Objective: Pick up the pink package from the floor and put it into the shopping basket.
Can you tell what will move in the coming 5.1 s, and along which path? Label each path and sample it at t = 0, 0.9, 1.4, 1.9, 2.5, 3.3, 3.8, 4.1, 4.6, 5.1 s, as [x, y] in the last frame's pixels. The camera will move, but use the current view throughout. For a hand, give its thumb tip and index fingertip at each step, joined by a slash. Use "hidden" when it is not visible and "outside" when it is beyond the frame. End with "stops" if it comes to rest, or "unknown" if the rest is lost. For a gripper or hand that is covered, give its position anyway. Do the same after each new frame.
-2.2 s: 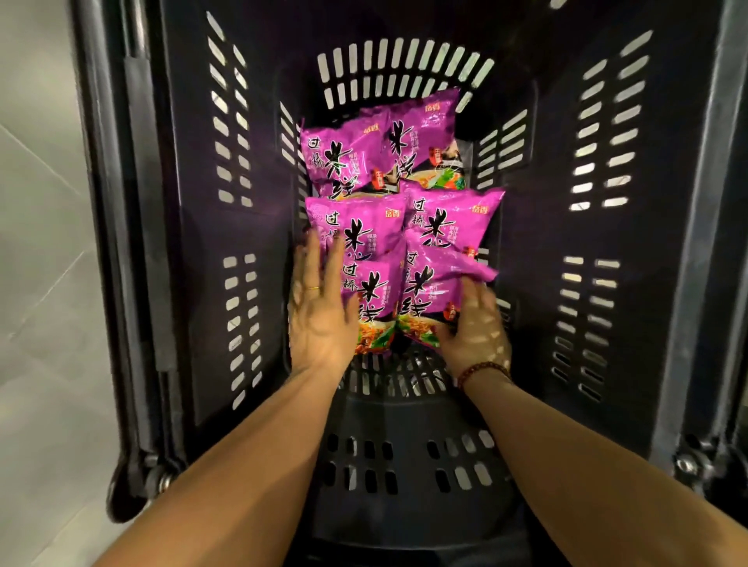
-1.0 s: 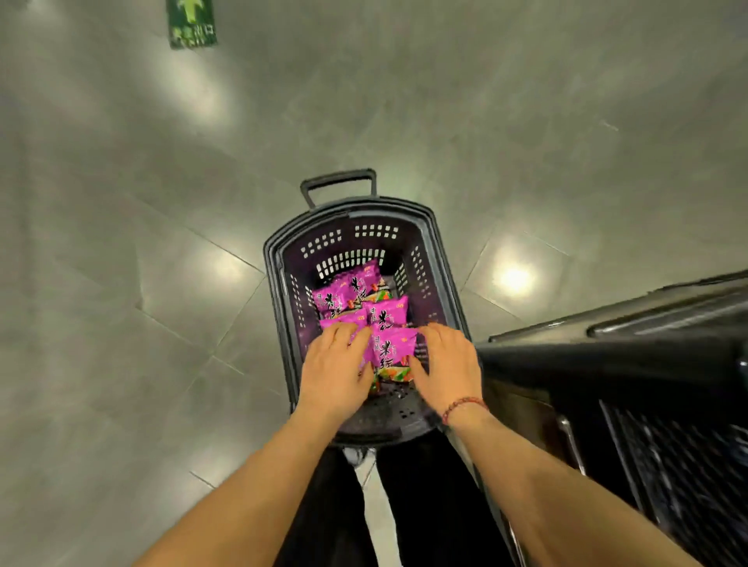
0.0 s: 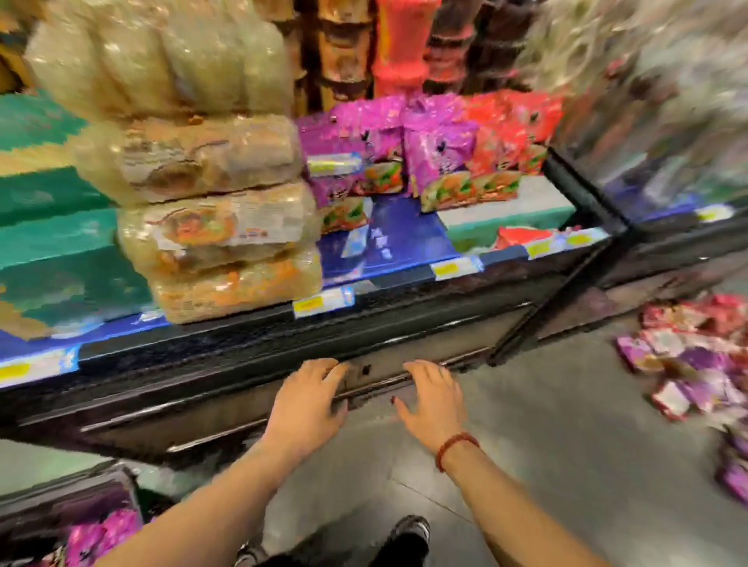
pink noodle package: [698, 358] [698, 358] [698, 358] [698, 358] [698, 358] [688, 352] [686, 346] [670, 347] [663, 353] [711, 323]
pink noodle package: hidden [687, 382] [687, 382] [687, 382] [687, 382] [687, 382] [687, 382] [690, 386] [671, 397] [728, 365]
left hand: [341, 420]/[342, 380] [723, 333]/[740, 311] outside outside outside [672, 346]/[668, 335] [692, 348]/[671, 343] [675, 352]/[657, 348] [662, 358]/[653, 352] [712, 329]/[697, 322]
right hand: [394, 407]/[403, 373] outside outside outside outside [685, 356]/[688, 359] [691, 356]/[688, 352] [701, 377]/[702, 374] [682, 386]/[695, 397] outside

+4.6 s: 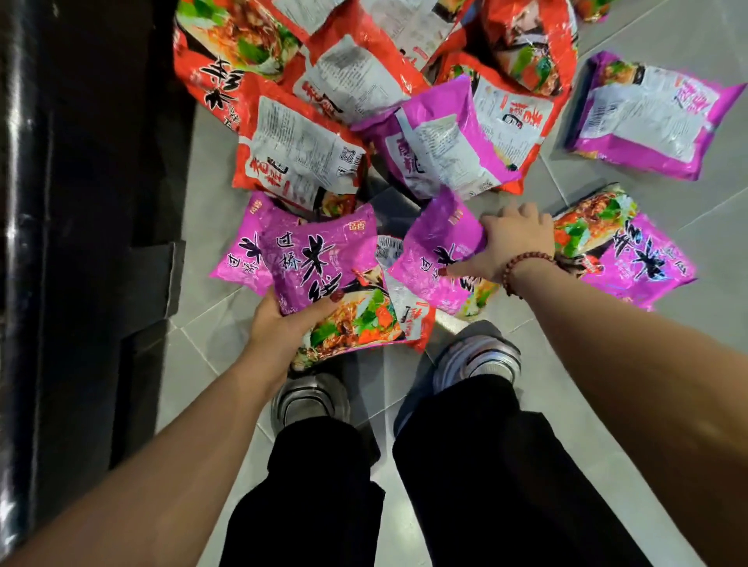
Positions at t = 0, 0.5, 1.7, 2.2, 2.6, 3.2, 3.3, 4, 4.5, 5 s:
pink noodle package: [330, 284] [234, 286] hidden hidden hidden hidden hidden hidden hidden outside
pink noodle package: [446, 255] [492, 216] hidden hidden hidden hidden hidden hidden hidden outside
left hand: [340, 304]/[319, 280] [266, 343]/[215, 267] unknown
right hand: [440, 270]/[481, 234] [551, 187]/[552, 166] unknown

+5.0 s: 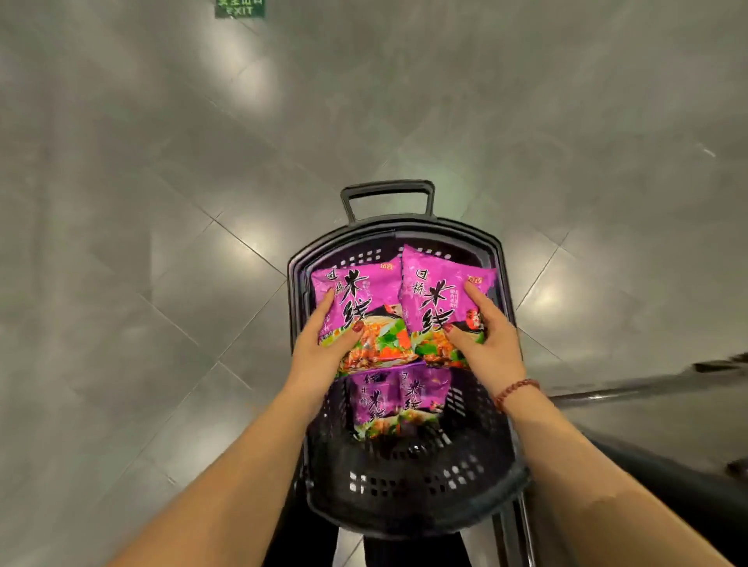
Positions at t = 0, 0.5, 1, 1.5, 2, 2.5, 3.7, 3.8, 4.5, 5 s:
pink noodle package: [362, 316] [364, 305] [364, 301] [368, 294] [368, 294] [368, 294] hidden hidden hidden hidden
pink noodle package: [444, 307] [414, 298] [416, 298] [418, 296] [418, 296] [418, 296] hidden hidden hidden hidden
left hand: [368, 324]/[336, 283] [361, 323]/[349, 293] [382, 323]/[378, 292] [385, 332]/[388, 301] [368, 426]/[404, 376] outside unknown
right hand: [448, 331]/[462, 282] [417, 312]/[425, 283] [401, 320]/[404, 291] [412, 331]/[421, 299] [467, 485]/[514, 438] outside unknown

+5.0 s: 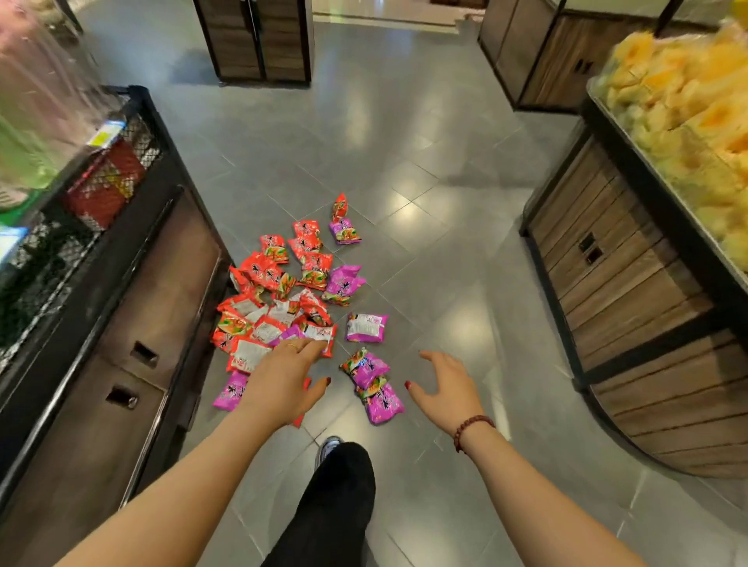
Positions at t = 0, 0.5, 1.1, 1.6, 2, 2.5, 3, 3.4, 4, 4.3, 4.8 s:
pink noodle package: [365, 367] [365, 367] [365, 367] [362, 368] [361, 369] [353, 386] [336, 426] [325, 412] [261, 416] [238, 520] outside
pink noodle package: [380, 400] [380, 400] [380, 400] [380, 400] [380, 400] [380, 400] [372, 401] [355, 380] [311, 337] [245, 388] outside
left hand: [328, 381]/[322, 344] [347, 294]/[336, 280] [356, 348]/[340, 341] [356, 387]/[344, 384] [354, 389]/[340, 382] [353, 391]/[343, 386] [344, 428]/[336, 431] [332, 413]/[325, 416] [283, 411]/[271, 426] [265, 502]/[258, 520] outside
right hand: [406, 381]/[418, 352] [406, 297]/[411, 283] [382, 331]/[381, 324] [363, 369]/[372, 366] [369, 362]/[365, 359] [354, 370]/[348, 369] [373, 402]/[384, 386] [358, 383]/[356, 378] [310, 334]/[302, 324] [249, 379]/[240, 360] outside

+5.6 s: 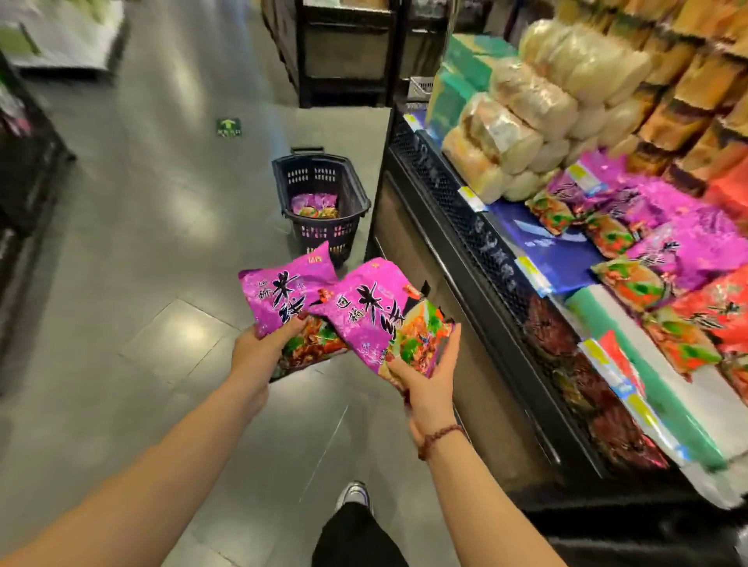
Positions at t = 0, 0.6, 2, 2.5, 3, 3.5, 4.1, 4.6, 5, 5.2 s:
pink noodle package: [293, 309] [281, 225] [287, 167] [306, 222] [306, 233] [303, 234] [307, 228] [307, 228] hidden hidden
pink noodle package: [383, 320] [350, 222] [335, 139] [331, 200] [332, 218] [334, 218] [334, 219] [334, 219] hidden hidden
left hand: [304, 319]/[294, 318] [295, 202]/[284, 205] [292, 129]/[285, 135] [305, 198]/[303, 195] [309, 215]/[293, 204] [312, 224]/[309, 205] [313, 160]/[317, 153] [333, 142]/[349, 139] [337, 197]/[358, 204] [325, 252]/[350, 258]
right hand: [382, 360]/[447, 322] [359, 228]/[382, 226] [334, 134]/[341, 141] [330, 196]/[340, 198] [331, 217]/[344, 210] [328, 221]/[327, 207] [335, 162]/[343, 158] [347, 156]/[366, 159] [332, 220]/[347, 237] [314, 276]/[332, 298]

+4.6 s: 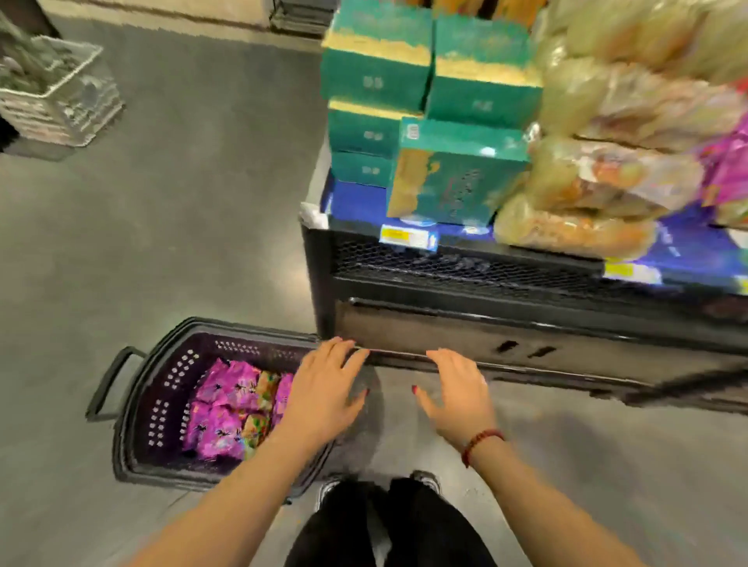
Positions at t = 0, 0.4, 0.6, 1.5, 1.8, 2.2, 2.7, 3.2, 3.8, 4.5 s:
left hand: [362, 398]/[360, 360] [612, 475]/[608, 435] [734, 543]/outside outside outside outside outside outside outside outside
right hand: [414, 388]/[426, 354] [673, 507]/[689, 486] outside outside outside outside outside outside outside outside

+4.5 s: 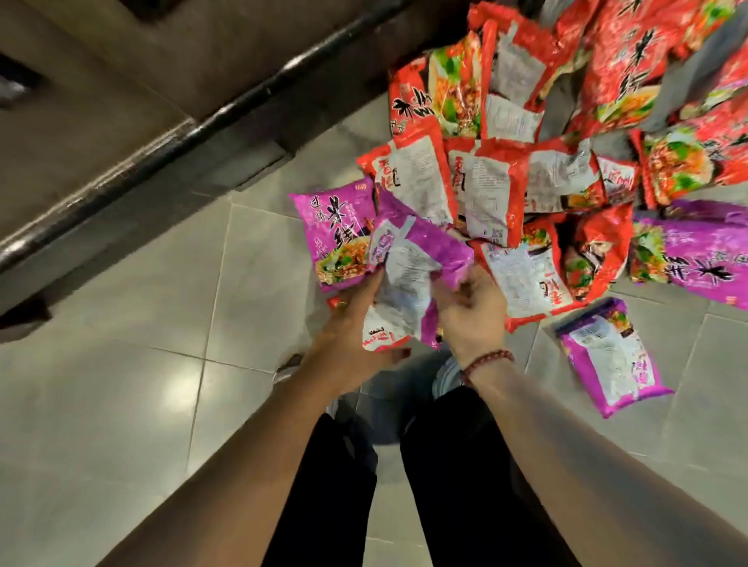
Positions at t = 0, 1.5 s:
pink noodle package: [411, 271] [341, 189]
pink noodle package: [339, 234] [155, 340]
left hand: [408, 357]/[378, 269] [114, 410]/[38, 344]
right hand: [435, 275]/[444, 288] [323, 242]/[405, 74]

